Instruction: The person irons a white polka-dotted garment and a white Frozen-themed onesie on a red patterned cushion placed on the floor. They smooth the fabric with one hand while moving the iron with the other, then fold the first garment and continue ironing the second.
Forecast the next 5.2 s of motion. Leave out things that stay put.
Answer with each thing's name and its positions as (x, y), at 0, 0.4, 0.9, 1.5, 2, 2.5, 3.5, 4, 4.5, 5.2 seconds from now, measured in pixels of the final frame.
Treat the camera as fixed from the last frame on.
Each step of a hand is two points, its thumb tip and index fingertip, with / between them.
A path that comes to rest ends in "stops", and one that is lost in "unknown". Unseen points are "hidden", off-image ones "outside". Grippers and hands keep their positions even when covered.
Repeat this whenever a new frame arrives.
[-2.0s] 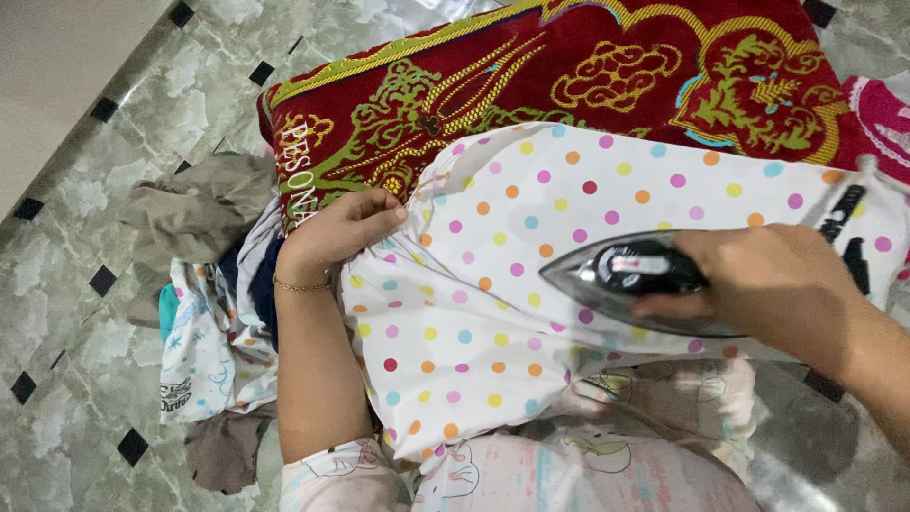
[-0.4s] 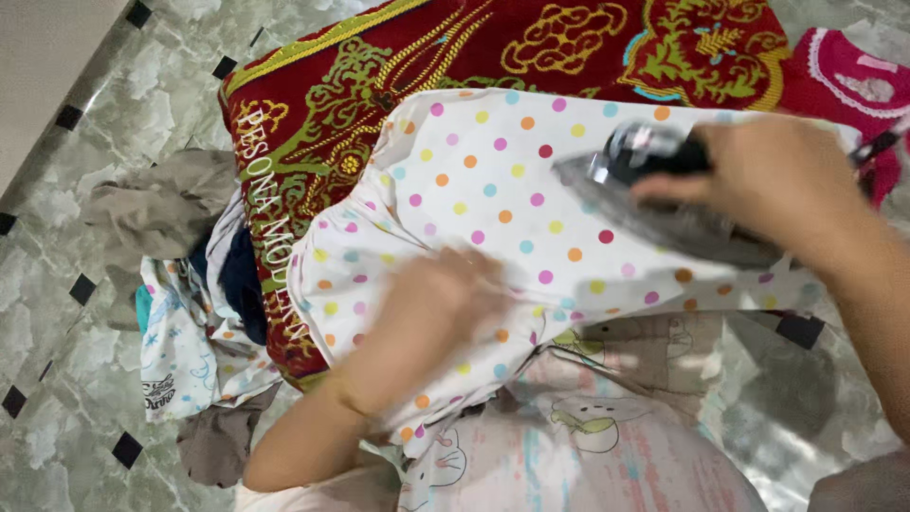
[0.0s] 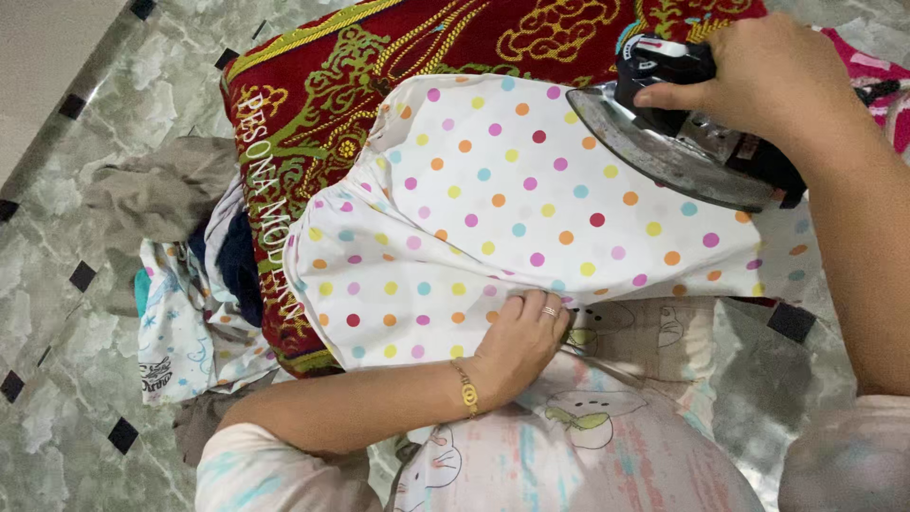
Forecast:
black and silver clothes iron: (690, 135) (670, 146) (517, 227) (628, 165) (578, 200) (453, 189) (519, 131) (739, 28) outside outside
white polka-dotted pants: (526, 220) (514, 231) (531, 234) (523, 232) (522, 259) (537, 274) (528, 252) (539, 238) (538, 245) (509, 152)
left hand: (542, 337)/(553, 311) (559, 375)/(558, 362) (556, 380)/(555, 364) (545, 340)/(533, 331) (374, 177)/(357, 193) (360, 170)/(349, 182) (367, 187)/(367, 207) (367, 194)/(357, 213) (362, 207)/(355, 218) outside
right hand: (647, 111)/(731, 96) (623, 137)/(699, 109) (454, 263)/(516, 222) (584, 183)/(647, 148) (528, 220)/(589, 188) (400, 220)/(459, 174) (475, 140)/(527, 90) (694, 22)/outside outside (634, 290)/(639, 280)

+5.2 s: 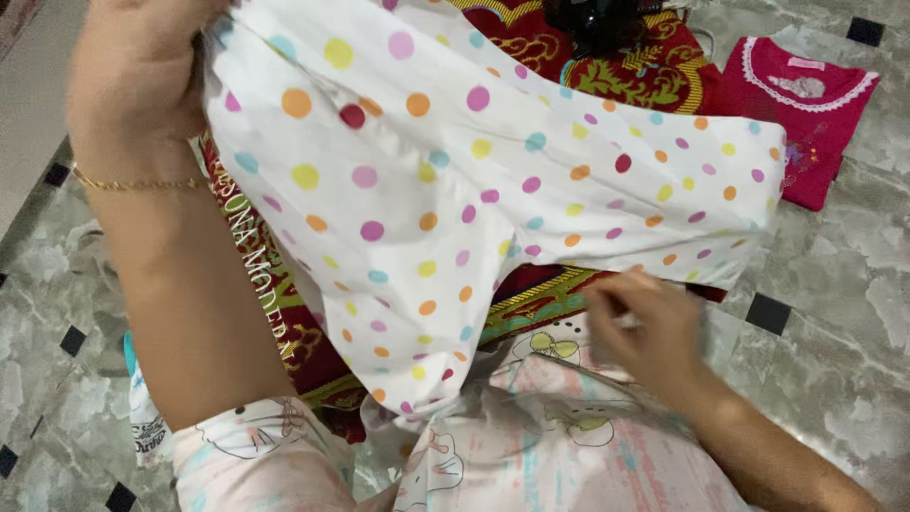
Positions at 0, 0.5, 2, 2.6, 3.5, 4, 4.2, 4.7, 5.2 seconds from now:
white polka-dotted pants: (455, 171) (444, 169) (435, 162) (432, 163) (476, 145) (444, 25) (341, 68) (413, 200) (397, 196)
right hand: (592, 288)/(597, 278) (568, 247)/(557, 231) (504, 360)/(497, 330) (576, 311)/(583, 288) (774, 121)/(763, 98) unknown

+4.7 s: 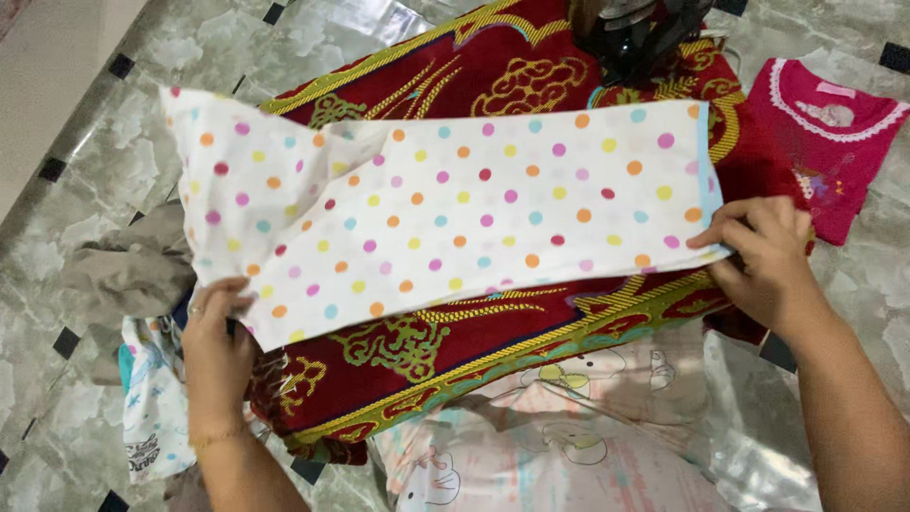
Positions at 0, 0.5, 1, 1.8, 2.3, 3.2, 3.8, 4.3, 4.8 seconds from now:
white polka-dotted pants: (441, 213) (427, 210) (423, 212) (428, 207) (458, 223) (445, 223) (483, 224) (473, 225) (500, 222)
left hand: (236, 324)/(243, 298) (501, 263)/(501, 206) (619, 250)/(630, 178) (636, 233)/(643, 164) (427, 177)/(410, 112) (110, 214)/(103, 187) (188, 225)/(221, 212) (77, 185)/(101, 202) (189, 224)/(133, 195)
right hand: (717, 263)/(699, 245) (674, 144)/(700, 131) (713, 149)/(721, 131) (705, 162)/(760, 135) (638, 215)/(666, 154) (750, 169)/(773, 152) (789, 183)/(797, 189) unknown

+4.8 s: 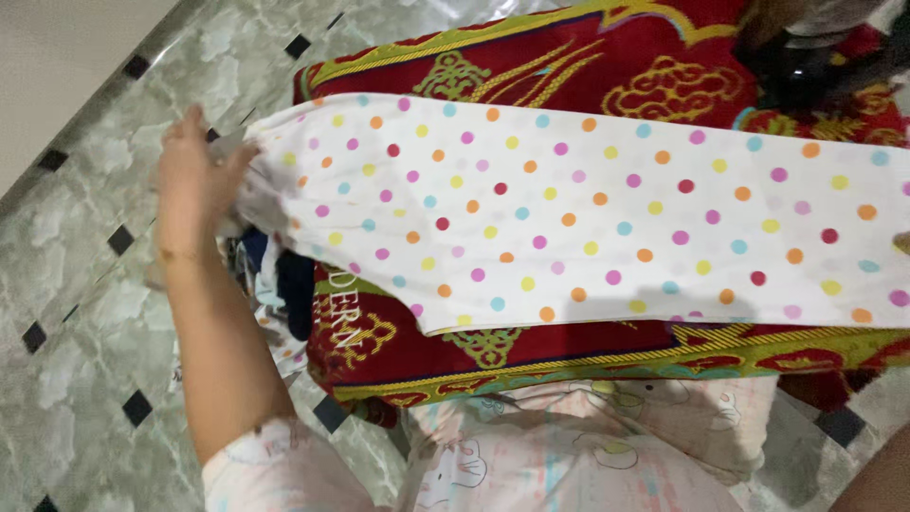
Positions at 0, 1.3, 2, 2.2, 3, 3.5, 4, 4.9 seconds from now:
black and silver clothes iron: (818, 50) hidden (660, 123) (682, 169) (754, 155) (882, 241) (822, 132) (607, 109)
left hand: (263, 148)/(215, 106) (534, 236)/(496, 177) (490, 180)/(453, 136) (490, 180)/(453, 135) (511, 189)/(470, 136) (685, 382)/(685, 276) (673, 362)/(704, 291) (657, 410)/(702, 337)

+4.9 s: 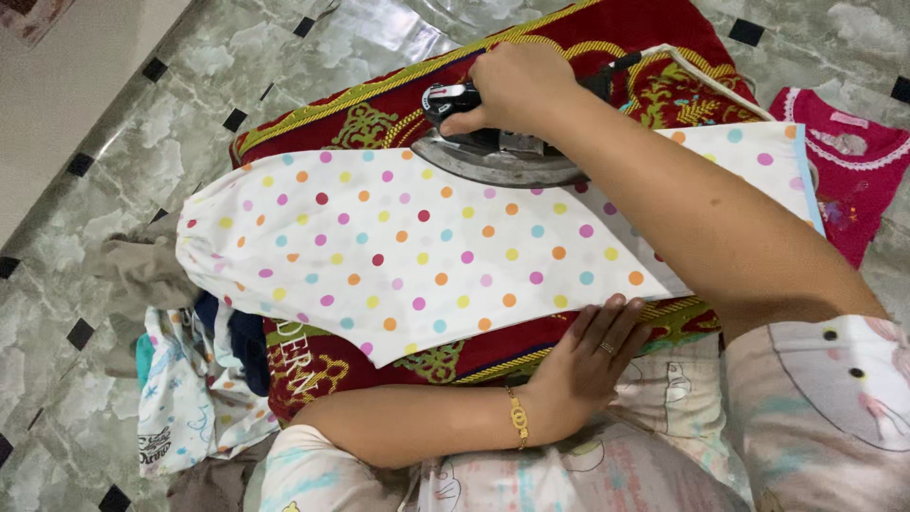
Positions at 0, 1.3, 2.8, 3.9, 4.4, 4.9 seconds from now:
black and silver clothes iron: (509, 135) (445, 170) (400, 224) (309, 243) (409, 284) (351, 276)
left hand: (617, 400)/(640, 323) (478, 315)/(431, 273) (414, 341)/(400, 325) (411, 354)/(413, 354) (404, 401)/(410, 392) (422, 406)/(426, 393)
right hand: (451, 145)/(503, 107) (373, 164)/(433, 135) (345, 257)/(389, 200) (241, 280)/(291, 232) (347, 321)/(397, 275) (290, 321)/(345, 271)

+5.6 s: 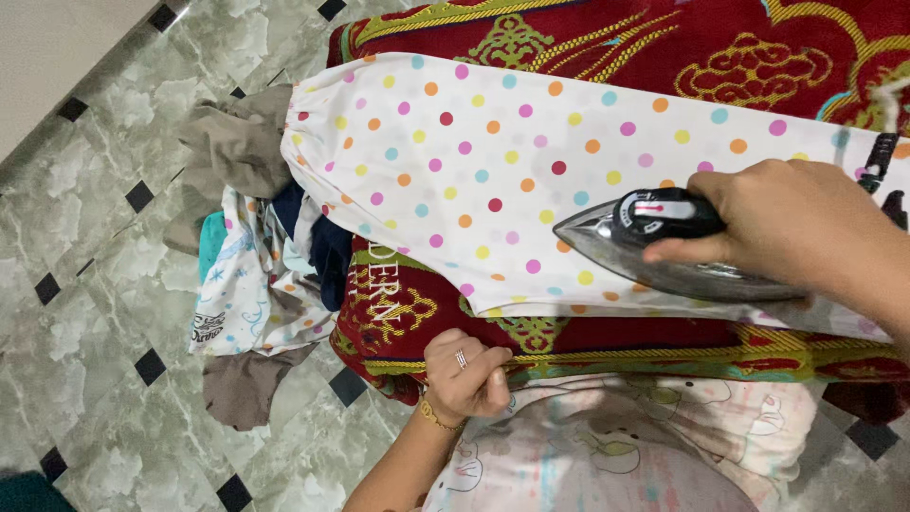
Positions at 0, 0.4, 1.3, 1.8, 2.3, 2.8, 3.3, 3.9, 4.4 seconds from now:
black and silver clothes iron: (690, 245) (566, 269) (523, 86) (526, 189) (414, 72) (489, 204) (402, 99) (510, 198) (449, 131)
left hand: (498, 361)/(504, 352) (507, 373)/(514, 362) (508, 320)/(508, 288) (510, 319)/(514, 307) (512, 323)/(517, 314) (509, 333)/(514, 323) (509, 331)/(515, 325) (510, 345)/(514, 332) (502, 342)/(507, 337)
right hand: (647, 265)/(710, 220) (503, 313)/(545, 257) (453, 94)/(511, 44) (462, 226)/(516, 167) (336, 69)/(385, 17) (420, 242)/(473, 190) (326, 108)/(377, 62) (445, 230)/(496, 175) (378, 145)/(431, 95)

